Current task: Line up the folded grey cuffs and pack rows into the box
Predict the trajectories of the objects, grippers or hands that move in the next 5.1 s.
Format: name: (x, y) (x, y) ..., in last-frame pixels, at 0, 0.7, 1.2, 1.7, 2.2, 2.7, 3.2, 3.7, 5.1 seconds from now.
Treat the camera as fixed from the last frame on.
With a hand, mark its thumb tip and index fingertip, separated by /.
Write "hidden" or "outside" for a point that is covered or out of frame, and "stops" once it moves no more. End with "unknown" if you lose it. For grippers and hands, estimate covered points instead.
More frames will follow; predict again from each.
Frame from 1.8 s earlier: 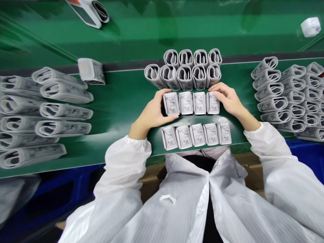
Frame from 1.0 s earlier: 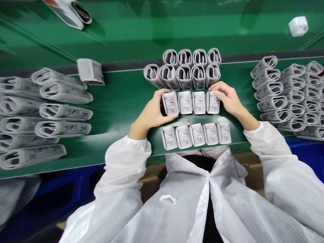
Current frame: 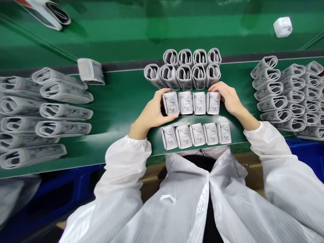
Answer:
row of four folded grey cuffs: (192, 103) (192, 103) (188, 91) stops
row of four folded grey cuffs: (204, 134) (204, 134) (204, 134) (205, 134) (204, 114) stops
single folded grey cuff: (169, 138) (169, 138) (169, 138) (170, 138) (171, 123) (173, 121) (172, 122) (171, 122) (171, 119)
left hand: (179, 119)/(170, 90) (179, 119)/(170, 90) (166, 107)/(160, 106) (170, 132)/(162, 131) (170, 118)/(165, 118) (170, 114)/(167, 115) (169, 115)/(166, 116) (170, 114)/(166, 115) (176, 112)/(165, 112)
right hand: (217, 86)/(211, 95) (215, 89)/(211, 95) (214, 102)/(221, 100) (218, 129)/(227, 124) (218, 95)/(234, 101) stops

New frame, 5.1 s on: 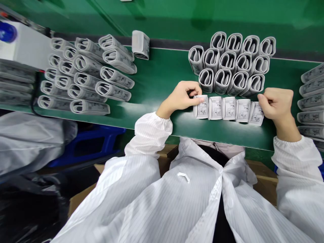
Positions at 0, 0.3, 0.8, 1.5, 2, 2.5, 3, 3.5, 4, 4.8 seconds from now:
row of four folded grey cuffs: (236, 110) (237, 108) (242, 117) (249, 112) (236, 107) (235, 109) stops
single folded grey cuff: (201, 107) (201, 105) (190, 115) (110, 105) stops
left hand: (208, 101)/(196, 99) (208, 107)/(196, 102) (184, 122)/(179, 121) (153, 107)/(148, 105) (215, 110)/(222, 94) (215, 107)/(221, 95) (209, 100)/(220, 95) (211, 99)/(219, 95) (210, 100)/(219, 95) (214, 107)/(219, 95)
right hand: (256, 95)/(272, 106) (261, 104)/(273, 112) (214, 119)/(218, 112) (259, 118)/(263, 99) (253, 101)/(252, 100) (251, 98)/(252, 105) (251, 99)/(249, 105) (251, 99)/(250, 107) (252, 99)/(249, 107) (254, 100)/(252, 107)

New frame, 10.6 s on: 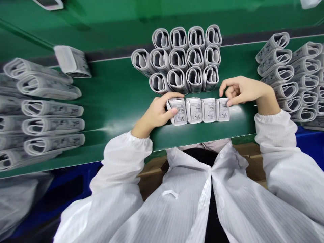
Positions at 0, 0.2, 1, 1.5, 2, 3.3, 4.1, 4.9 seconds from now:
right hand: (225, 110)/(222, 100) (225, 112)/(223, 102) (207, 111)/(206, 110) (215, 88)/(220, 91) (218, 89)/(225, 94) (214, 88)/(230, 93) (215, 88)/(230, 94) (212, 89)/(229, 94)

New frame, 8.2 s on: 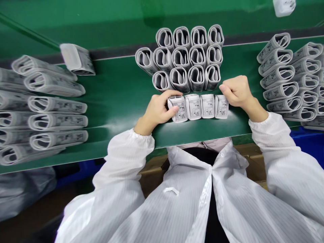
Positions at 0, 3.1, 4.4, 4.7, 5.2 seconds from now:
right hand: (212, 87)/(231, 93) (220, 96)/(223, 93) (222, 95)/(225, 95) (222, 92)/(223, 94) (224, 91)/(225, 94)

